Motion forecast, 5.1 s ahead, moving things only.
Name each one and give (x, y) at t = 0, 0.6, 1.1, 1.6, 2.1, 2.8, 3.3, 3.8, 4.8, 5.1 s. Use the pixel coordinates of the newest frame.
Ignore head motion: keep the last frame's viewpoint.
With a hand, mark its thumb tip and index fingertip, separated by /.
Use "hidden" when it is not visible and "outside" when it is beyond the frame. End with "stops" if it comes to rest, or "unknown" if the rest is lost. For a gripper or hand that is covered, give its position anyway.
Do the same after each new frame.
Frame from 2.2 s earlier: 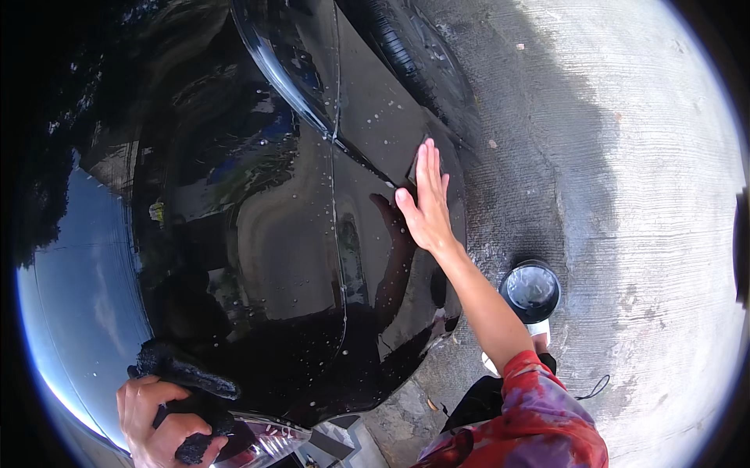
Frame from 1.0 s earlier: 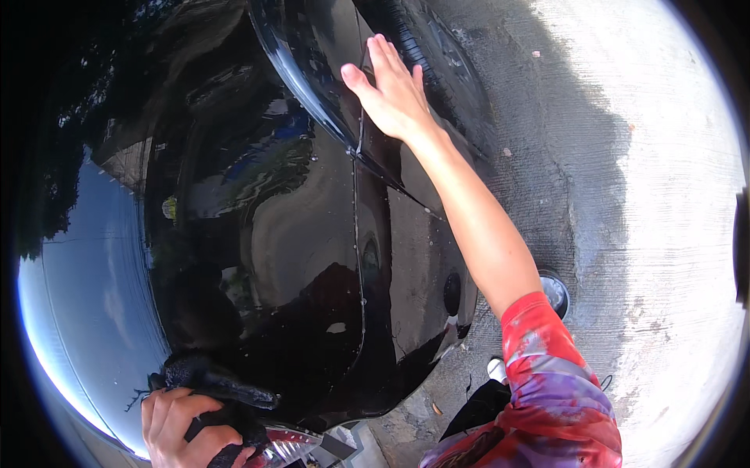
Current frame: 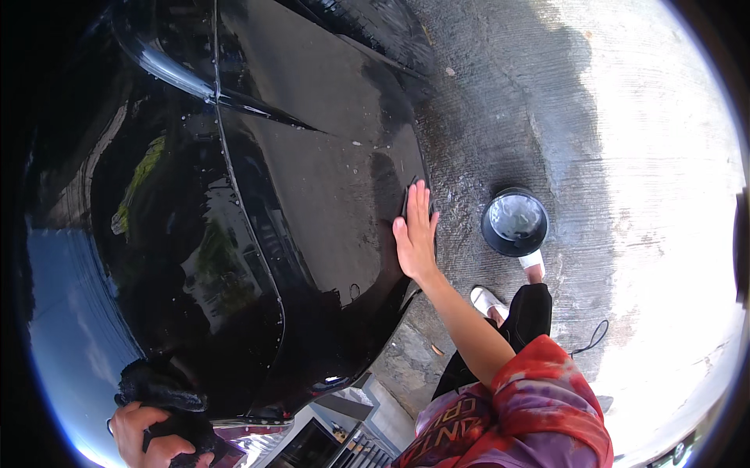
dark wet cloth: (168, 407) (162, 389) (167, 391) (449, 272) (511, 237) (493, 232) (410, 201) (420, 186) (417, 124) (434, 254)
dark gray square sanding pad: (407, 205) hidden hidden (500, 235) (521, 210) (505, 216) (493, 220) (499, 226) stops
right hand: (392, 218)/(416, 186) (419, 191)/(433, 173) (430, 196)/(439, 179) (501, 230)/(502, 223) (523, 216)/(520, 208) (509, 216)/(503, 215) (501, 225)/(494, 224) stops

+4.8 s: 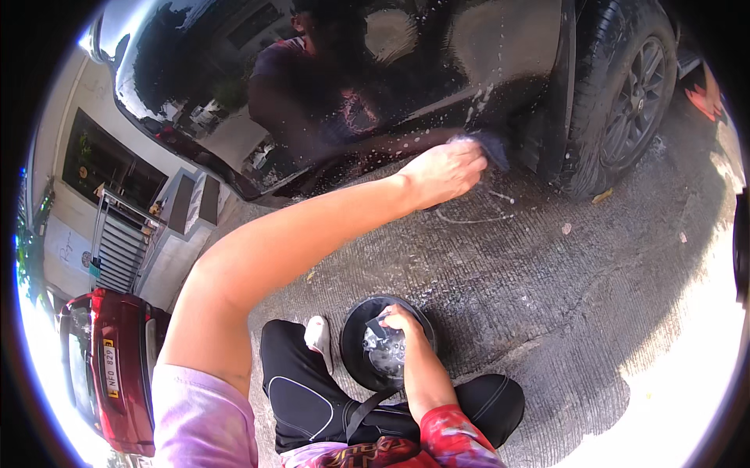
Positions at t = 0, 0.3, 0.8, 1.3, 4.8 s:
dark wet cloth: (489, 150) (311, 233) hidden hidden hidden
left hand: (461, 178)/(469, 172) (323, 261)/(340, 249) (354, 285)/(375, 271) unknown
right hand: (379, 325)/(376, 320) (379, 329)/(377, 322) (410, 336)/(417, 331) (413, 346)/(425, 334) (457, 95)/(520, 103)

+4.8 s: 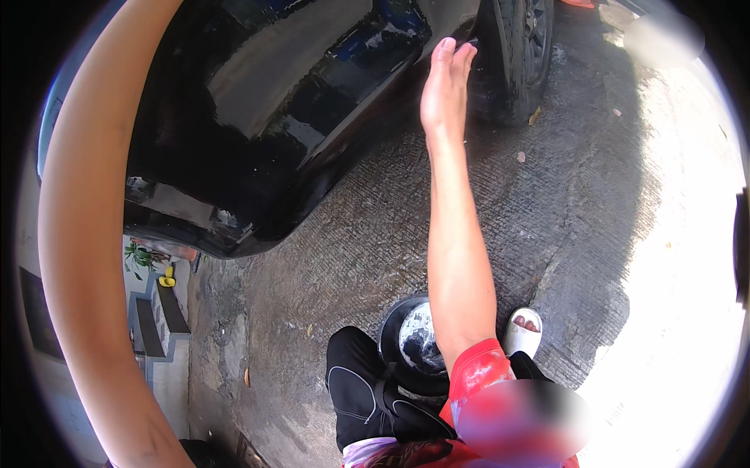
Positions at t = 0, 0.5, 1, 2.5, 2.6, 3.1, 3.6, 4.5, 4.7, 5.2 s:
dark gray square sanding pad: hidden (360, 128) (422, 118) hidden hidden (426, 331) (447, 336) (432, 319) (455, 339) (444, 215)
right hand: (420, 50)/(458, 51) (287, 191)/(360, 135) (449, 128)/(438, 113) (417, 338)/(427, 329) (420, 330)/(428, 328) (430, 319)/(421, 318) (458, 323)/(446, 324) (455, 319)/(442, 323) (465, 336)/(454, 335) (478, 217)/(454, 201)

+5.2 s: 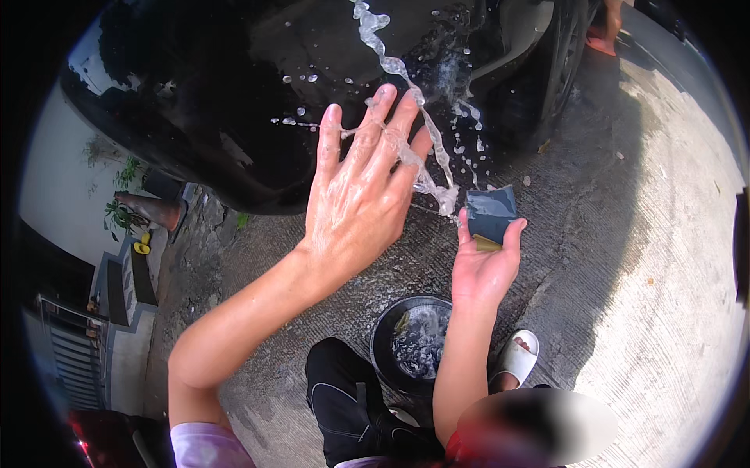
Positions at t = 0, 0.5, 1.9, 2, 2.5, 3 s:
dark gray square sanding pad: (491, 214) (401, 320) (542, 63) (520, 66) (446, 107) (502, 53)
left hand: (388, 181)/(417, 138) (428, 137)/(463, 113) (453, 19)/outside (449, 17)/outside unknown
right hand: (523, 221)/(500, 204) (413, 313)/(405, 312) (501, 51)/(528, 64) (469, 65)/(506, 70) (406, 103)/(466, 88) (437, 74)/(485, 65)

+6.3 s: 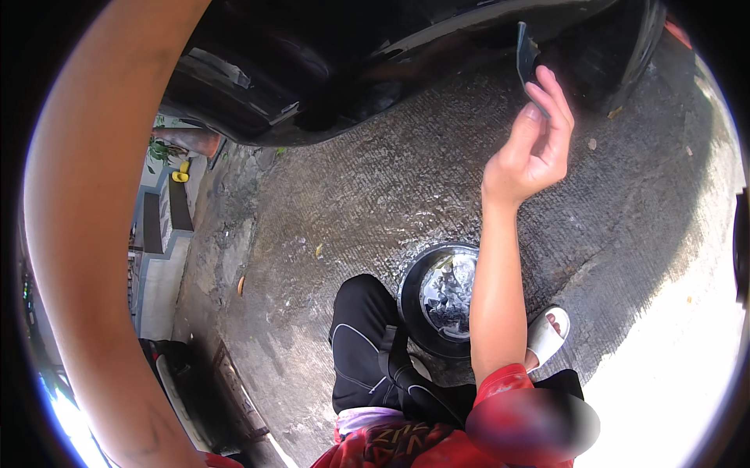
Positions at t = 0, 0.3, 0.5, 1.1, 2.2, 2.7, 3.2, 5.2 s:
dark gray square sanding pad: (527, 61) (443, 222) (425, 285) (435, 292) (483, 305) (544, 168) (538, 208) (562, 21)
right hand: (532, 102)/(535, 82) (443, 209)/(428, 201) (426, 271)/(421, 265) (441, 282)/(442, 284) (489, 305)/(485, 300) (564, 170)/(562, 158) (547, 209)/(551, 209) outside/(577, 21)

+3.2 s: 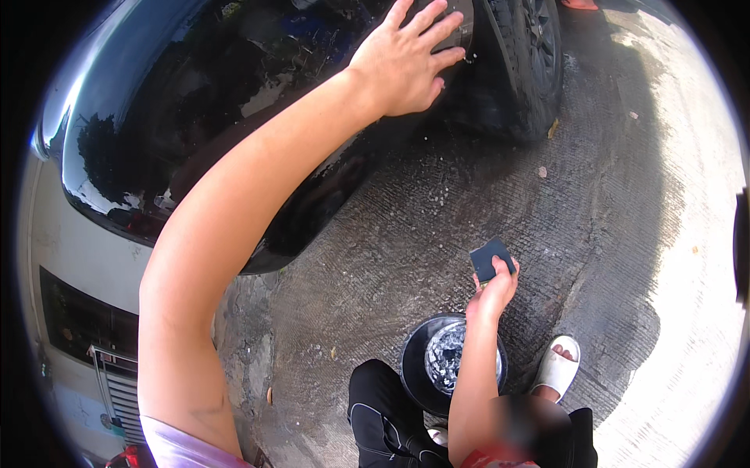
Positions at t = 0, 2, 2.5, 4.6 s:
dark gray square sanding pad: (491, 260) (414, 106) (475, 38) (390, 123)
left hand: (440, 72)/(460, 47) outside outside (115, 85)/(106, 47)
right hand: (498, 256)/(504, 255) (388, 98)/(440, 89) (420, 46)/(473, 42) (346, 135)/(420, 98)

